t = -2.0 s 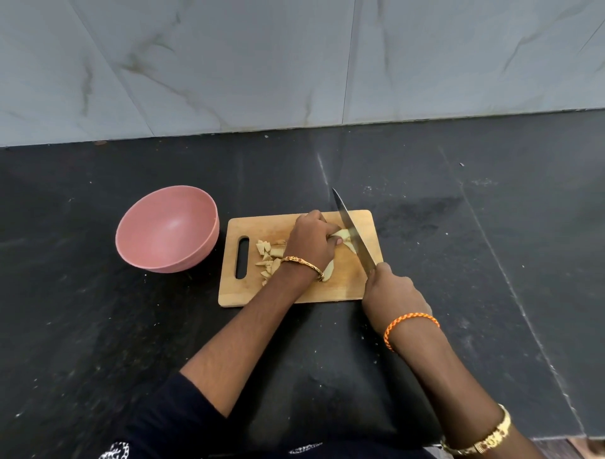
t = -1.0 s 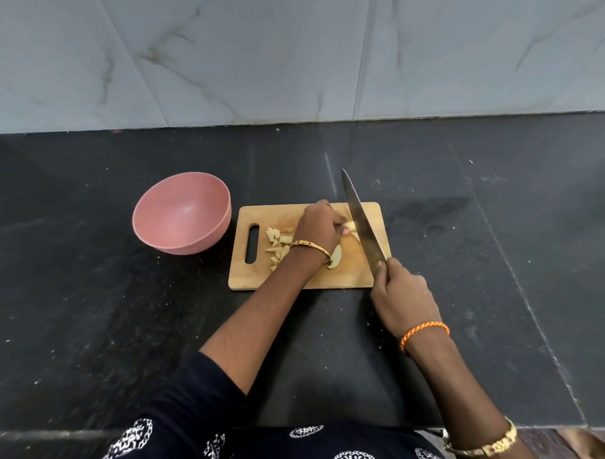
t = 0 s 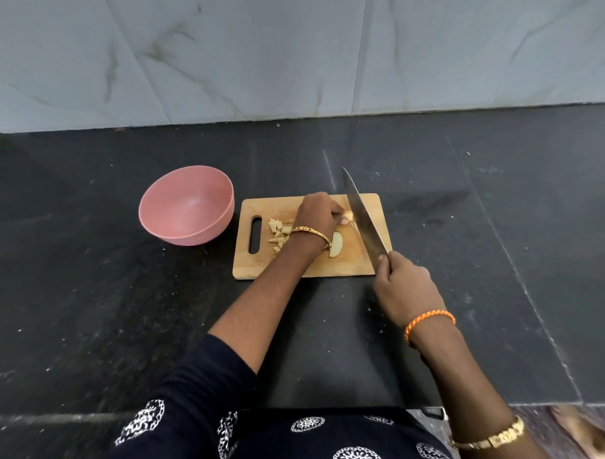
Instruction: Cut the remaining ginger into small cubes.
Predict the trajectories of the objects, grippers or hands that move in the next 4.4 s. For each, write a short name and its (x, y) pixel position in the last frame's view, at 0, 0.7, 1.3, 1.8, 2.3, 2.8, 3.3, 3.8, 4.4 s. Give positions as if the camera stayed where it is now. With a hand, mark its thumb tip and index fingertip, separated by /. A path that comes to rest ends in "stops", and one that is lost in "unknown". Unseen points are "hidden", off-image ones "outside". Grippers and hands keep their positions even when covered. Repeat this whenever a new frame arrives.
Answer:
large kitchen knife with black handle: (374, 244) (364, 232) (378, 267) (364, 249) (370, 256) (366, 246) (357, 235) (363, 250) (400, 252)
left hand: (345, 217)/(341, 206) (344, 217)/(341, 208) (338, 211)/(339, 205) (336, 213)/(334, 197) (335, 212)/(333, 193) (333, 214)/(327, 189) (331, 214)/(324, 189) (330, 210)/(322, 189) (330, 208)/(329, 203)
right hand: (382, 253)/(380, 275) (368, 243)/(370, 257) (387, 283)/(386, 301) (369, 259)/(371, 274) (377, 267)/(379, 285) (372, 255)/(374, 274) (362, 246)/(364, 261) (367, 262)/(370, 272) (407, 263)/(409, 288)

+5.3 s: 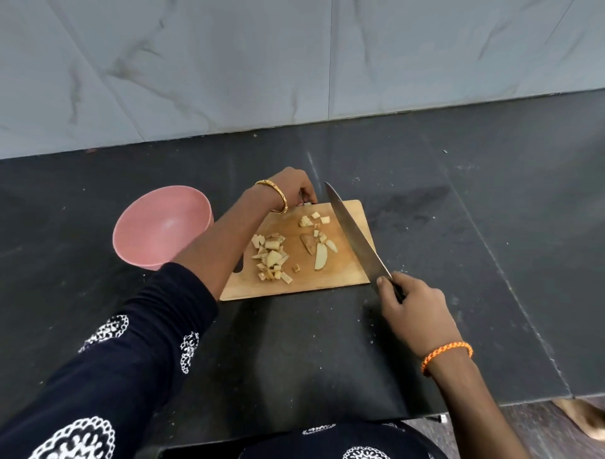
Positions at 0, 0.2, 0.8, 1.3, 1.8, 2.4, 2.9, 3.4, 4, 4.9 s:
large kitchen knife with black handle: (372, 265) (377, 259) (360, 276) (373, 270) (372, 271) (377, 269) (379, 272) (367, 271) (337, 282) (313, 290)
long ginger slices: (319, 255) (319, 255) (319, 255) (319, 255) (319, 255) (322, 259) (327, 261) (284, 207) (259, 222) (251, 238)
left hand: (298, 200)/(314, 201) (304, 199)/(312, 203) (310, 226)/(319, 216) (302, 241)/(328, 214) (303, 245)/(319, 224) (315, 252)/(324, 246) (316, 257)/(325, 260) (286, 202)/(287, 201) (256, 215)/(258, 213) (247, 235)/(251, 234)
right hand: (380, 277)/(383, 302) (384, 271)/(387, 296) (368, 280)/(372, 299) (382, 284)/(389, 309) (380, 285)/(383, 309) (383, 285)/(386, 307) (385, 288)/(390, 314) (371, 286)/(382, 296) (345, 305)/(336, 269) (331, 321)/(322, 282)

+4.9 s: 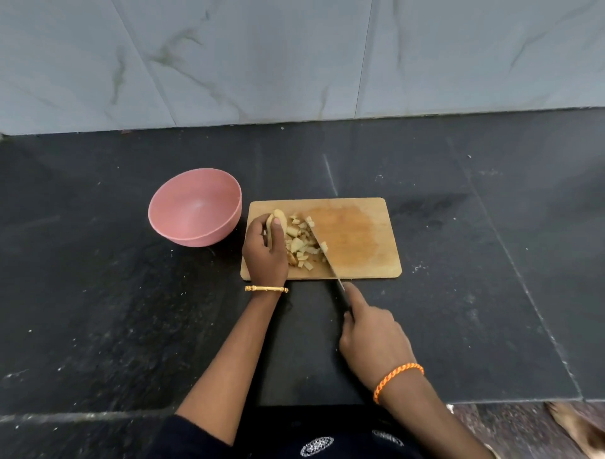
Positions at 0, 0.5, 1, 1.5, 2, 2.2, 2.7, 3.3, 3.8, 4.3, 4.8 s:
large kitchen knife with black handle: (335, 274) (349, 273) (384, 286) (336, 294) (350, 277) (327, 271) (397, 251) (395, 236) (399, 238) (408, 231) (401, 232)
long ginger slices: (277, 222) (271, 222) (274, 222) (274, 222) (275, 222) (274, 222) (355, 228) (352, 226) (349, 227) (358, 230) (353, 231)
pile of chopped ginger cubes: (302, 245) (299, 244) (299, 244) (299, 244) (299, 244) (300, 244) (293, 234) stops
left hand: (274, 219)/(277, 218) (267, 220)/(268, 218) (270, 222)/(272, 219) (268, 220)/(269, 218) (270, 220)/(270, 218) (269, 220)/(270, 219) (356, 229)/(356, 221) (350, 229)/(351, 214) (342, 216)/(351, 212) (358, 227)/(358, 226) (358, 235)/(349, 226)
right hand: (350, 304)/(344, 268) (357, 286)/(351, 298) (389, 308)/(382, 305) (336, 350)/(341, 288) (346, 308)/(354, 271) (328, 303)/(335, 266) (394, 268)/(385, 243) (394, 248)/(386, 226) (400, 252)/(387, 231) (407, 246)/(393, 227) (401, 244)/(387, 225)

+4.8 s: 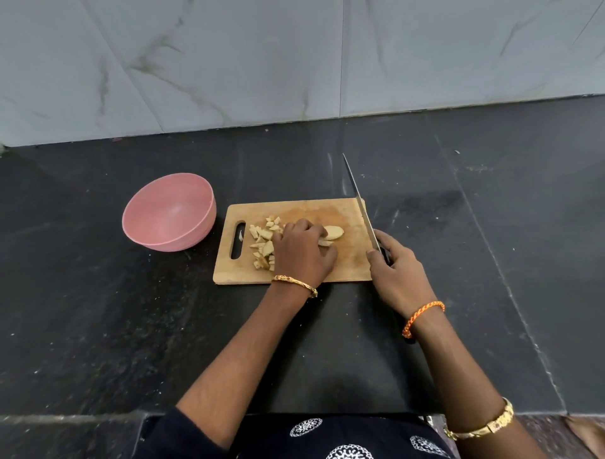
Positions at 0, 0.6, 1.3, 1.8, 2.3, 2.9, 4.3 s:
large kitchen knife with black handle: (372, 234) (367, 246) (356, 248) (363, 240) (359, 250) (346, 240) (337, 238)
left hand: (332, 237)/(325, 228) (313, 242)/(316, 225) (338, 236)/(324, 221) (339, 242)/(328, 212) (335, 235)/(325, 215) (332, 234)/(323, 218) (322, 227)/(320, 219)
right hand: (372, 247)/(357, 227) (374, 255)/(378, 279) (366, 257)/(367, 280) (371, 250)/(372, 270) (364, 256)/(363, 272) (351, 249)/(352, 264) (340, 251)/(343, 259)

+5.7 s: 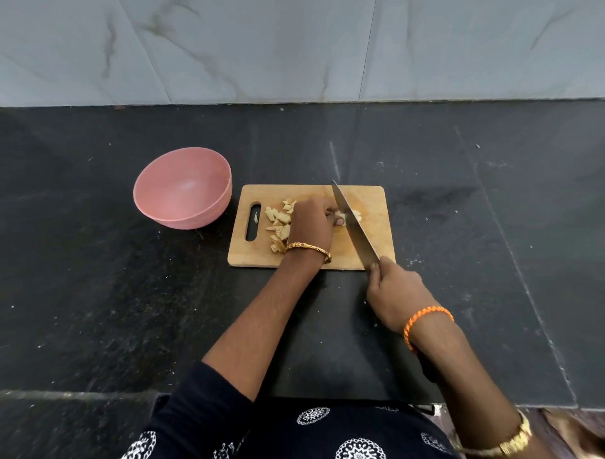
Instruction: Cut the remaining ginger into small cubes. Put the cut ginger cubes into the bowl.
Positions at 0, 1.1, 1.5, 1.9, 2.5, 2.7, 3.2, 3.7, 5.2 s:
large kitchen knife with black handle: (365, 252) (353, 237) (387, 260) (379, 249) (385, 245) (344, 252) (358, 254) (349, 257) (417, 243)
pile of chopped ginger cubes: (280, 225) (280, 225) (280, 225) (280, 225) (280, 225) (293, 230) (311, 226) (302, 233) (302, 233)
left hand: (333, 213)/(335, 206) (328, 206)/(324, 198) (321, 207)/(322, 195) (283, 207)/(294, 199) (270, 204)/(269, 197) (296, 204)/(287, 195) (312, 209)/(316, 195) (312, 182)/(315, 175) (249, 225)/(249, 209)
right hand: (369, 262)/(371, 279) (357, 249)/(358, 256) (396, 273)/(397, 300) (387, 261)/(386, 275) (395, 259)/(392, 279) (353, 263)/(354, 281) (369, 267)/(370, 286) (355, 268)/(351, 294) (329, 207)/(328, 208)

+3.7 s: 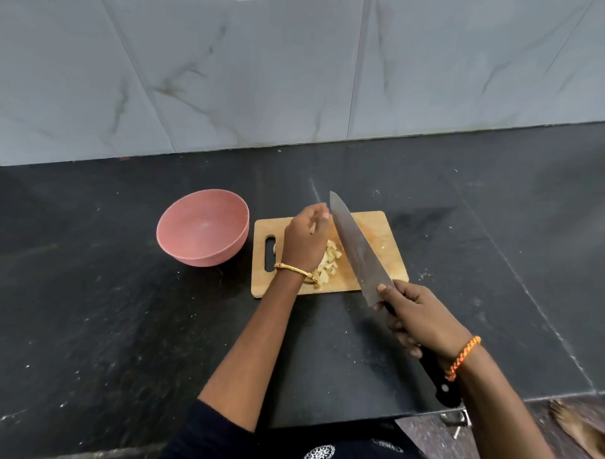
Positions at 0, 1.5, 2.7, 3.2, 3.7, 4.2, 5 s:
large kitchen knife with black handle: (372, 275) (424, 258) stops
pile of chopped ginger cubes: (328, 262) (328, 262) (319, 255) (320, 255) (320, 246) (329, 244) (323, 211)
left hand: (327, 212)/(326, 205) (270, 257)/(267, 242) (290, 241)/(292, 212) (307, 203)/(316, 209) (303, 225)/(303, 216) (327, 265)/(312, 230) (321, 230)/(317, 217)
right hand: (379, 285)/(378, 310) (340, 233)/(339, 234) (338, 244)/(328, 229) (302, 289)/(328, 225) (315, 262)/(331, 220) (330, 269)/(324, 236) (326, 233)/(321, 216)

